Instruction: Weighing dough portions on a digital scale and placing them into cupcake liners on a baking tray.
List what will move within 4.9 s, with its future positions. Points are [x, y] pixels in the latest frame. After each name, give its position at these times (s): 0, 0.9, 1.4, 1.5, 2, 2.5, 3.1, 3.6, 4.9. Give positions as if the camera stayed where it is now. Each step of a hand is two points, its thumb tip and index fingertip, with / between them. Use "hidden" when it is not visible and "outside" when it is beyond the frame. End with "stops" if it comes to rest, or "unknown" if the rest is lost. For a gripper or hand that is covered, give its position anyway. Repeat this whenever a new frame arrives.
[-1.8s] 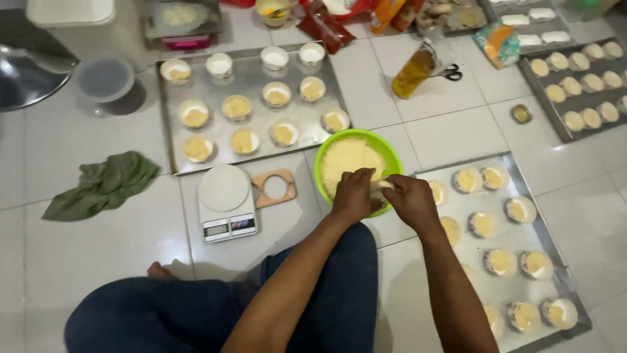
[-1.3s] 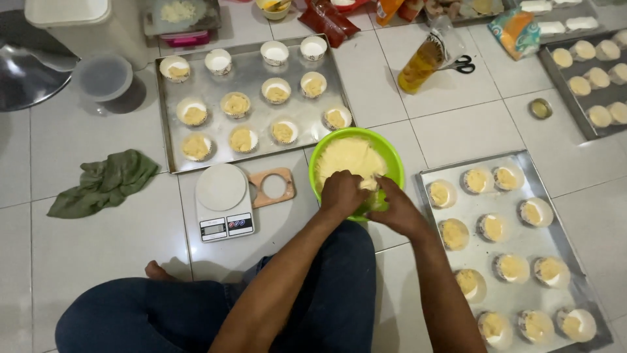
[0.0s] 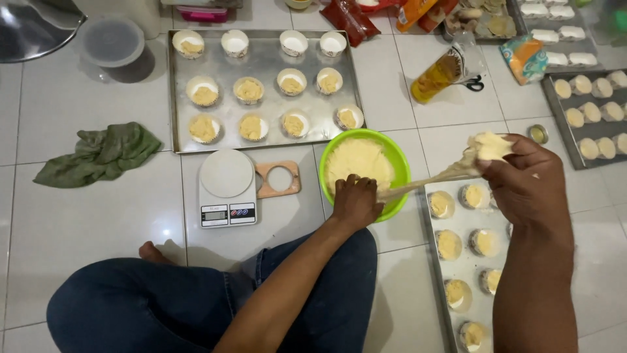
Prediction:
pale yellow dough portion: [488, 148] [386, 167] [385, 190] [389, 189] [408, 189] [390, 195] [426, 180] [336, 178] [288, 168]
left hand: [378, 204]/[371, 188] [341, 191]/[330, 162] [343, 198]/[340, 178] [343, 201]/[342, 183] [389, 205]/[389, 190] [380, 198]/[379, 193] [385, 205]/[386, 192] [328, 171]/[333, 172] [285, 177]/[281, 175]
right hand: [488, 166]/[494, 141] [388, 174]/[386, 158] [383, 196]/[385, 181] [389, 195]/[389, 182] [406, 189]/[404, 183] [388, 205]/[385, 194] [431, 184]/[428, 170] [335, 204]/[333, 168] [293, 205]/[294, 163]

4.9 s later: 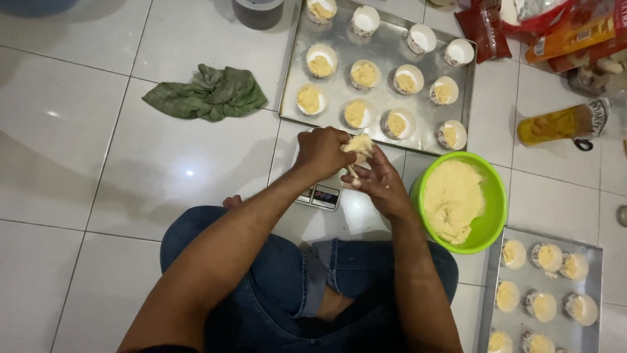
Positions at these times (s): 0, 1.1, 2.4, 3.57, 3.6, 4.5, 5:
pale yellow dough portion: [359, 146] [342, 151] [340, 149] [342, 158] [343, 159] [334, 159] [329, 161]
left hand: [354, 155]/[347, 152] [347, 164]/[336, 151] [327, 155]/[345, 123] [333, 156]/[344, 134] [338, 160]/[347, 139] [327, 153]/[333, 153] [325, 151]/[336, 146]
right hand: [354, 187]/[366, 143] [348, 166]/[344, 154] [346, 158]/[350, 156] [337, 168]/[341, 156] [337, 169]/[341, 156] [375, 162]/[362, 155] [371, 165]/[360, 155]

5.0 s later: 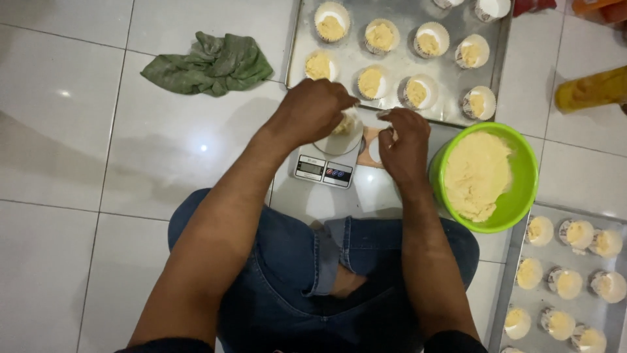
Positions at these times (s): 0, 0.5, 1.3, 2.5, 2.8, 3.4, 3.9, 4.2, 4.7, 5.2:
pale yellow dough portion: [343, 125] [343, 125] [343, 125] [338, 124] [343, 127] [350, 124] [371, 98] [391, 8] outside outside
left hand: [337, 114]/[350, 107] [334, 110]/[348, 95] [322, 126]/[321, 123] [333, 199]/[335, 196] [332, 199]/[334, 196] [332, 201]/[335, 197] [332, 197]/[338, 192] [347, 196]/[338, 188] [348, 182]/[334, 187] [343, 187]/[332, 188]
right hand: [391, 128]/[378, 117] [451, 144]/[452, 126] [468, 174]/[482, 148] [342, 144]/[346, 105] [349, 141]/[349, 99] [362, 131]/[374, 85] [387, 97]/[434, 43] [410, 5]/outside outside outside

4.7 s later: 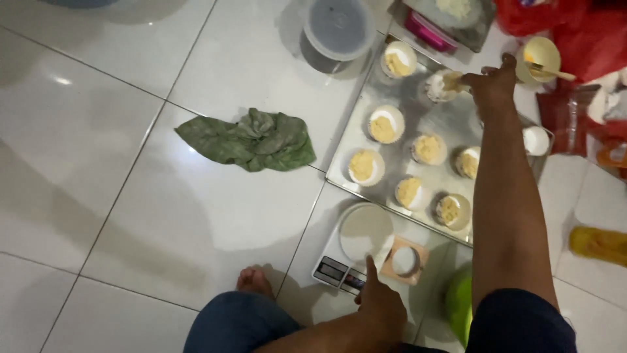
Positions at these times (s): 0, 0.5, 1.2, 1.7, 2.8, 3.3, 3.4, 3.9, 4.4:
pale yellow dough portion: [452, 82] [451, 90] [466, 95] stops
pale yellow dough portion: hidden hidden hidden hidden [530, 336] outside outside [528, 348] outside
left hand: [387, 317]/[370, 318] [381, 321]/[368, 319] [389, 313]/[374, 312] [400, 320]/[398, 304] [540, 347]/[509, 321] outside/[559, 337] outside/[550, 340] outside/[535, 350] outside/[540, 347]
right hand: [464, 80]/[505, 55] [473, 86]/[501, 39] [498, 80]/[520, 42] [542, 332]/[551, 314] outside/[540, 318] outside/[566, 351] outside outside/[524, 329] outside

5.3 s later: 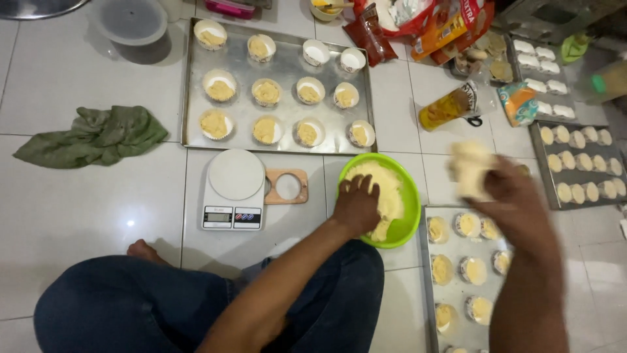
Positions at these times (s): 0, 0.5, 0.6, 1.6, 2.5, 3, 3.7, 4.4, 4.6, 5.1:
pale yellow dough portion: [471, 170] [304, 173] [295, 169] [290, 175] [286, 176] [283, 176] [265, 179] stops
left hand: [376, 214]/[373, 186] [317, 183]/[306, 174] [310, 181]/[300, 174] [286, 182]/[287, 177] [283, 200]/[281, 183] [270, 183]/[274, 154] [261, 178]/[267, 156] [264, 181]/[268, 159] [264, 182]/[267, 161] [257, 179]/[263, 171]
right hand: [471, 206]/[480, 159] [323, 187]/[319, 168] [315, 185]/[312, 167] [341, 188]/[350, 165] [298, 203]/[304, 160] [305, 201]/[307, 162] [335, 191]/[342, 162] [368, 188]/[366, 171] [405, 225]/[414, 210] [419, 221]/[422, 211]

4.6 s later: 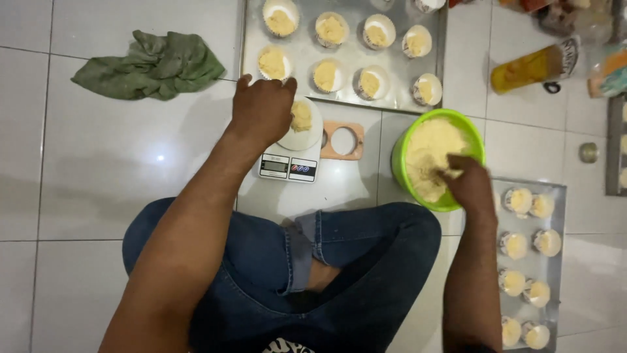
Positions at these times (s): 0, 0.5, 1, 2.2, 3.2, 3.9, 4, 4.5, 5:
pale yellow dough portion: [301, 116] [301, 116] [301, 116] [301, 116] [310, 123] [312, 128] [312, 128] [311, 127] [307, 127]
small pinch of dough: [441, 174] [452, 166] [535, 154] [320, 123] hidden hidden hidden hidden hidden
left hand: [282, 113]/[287, 86] [273, 108]/[281, 99] [271, 108]/[276, 101] [310, 117]/[307, 114] [303, 126]/[302, 105] [309, 115]/[311, 115] [308, 116]/[309, 115] [306, 117]/[312, 108] [314, 114]/[318, 97]
right hand: [436, 174]/[450, 159] [454, 172]/[458, 161] [536, 165]/[538, 152] [330, 151]/[348, 100] [324, 142]/[323, 104] [334, 140]/[339, 98] [334, 141]/[339, 100] [346, 135]/[349, 97] [344, 138]/[342, 97]

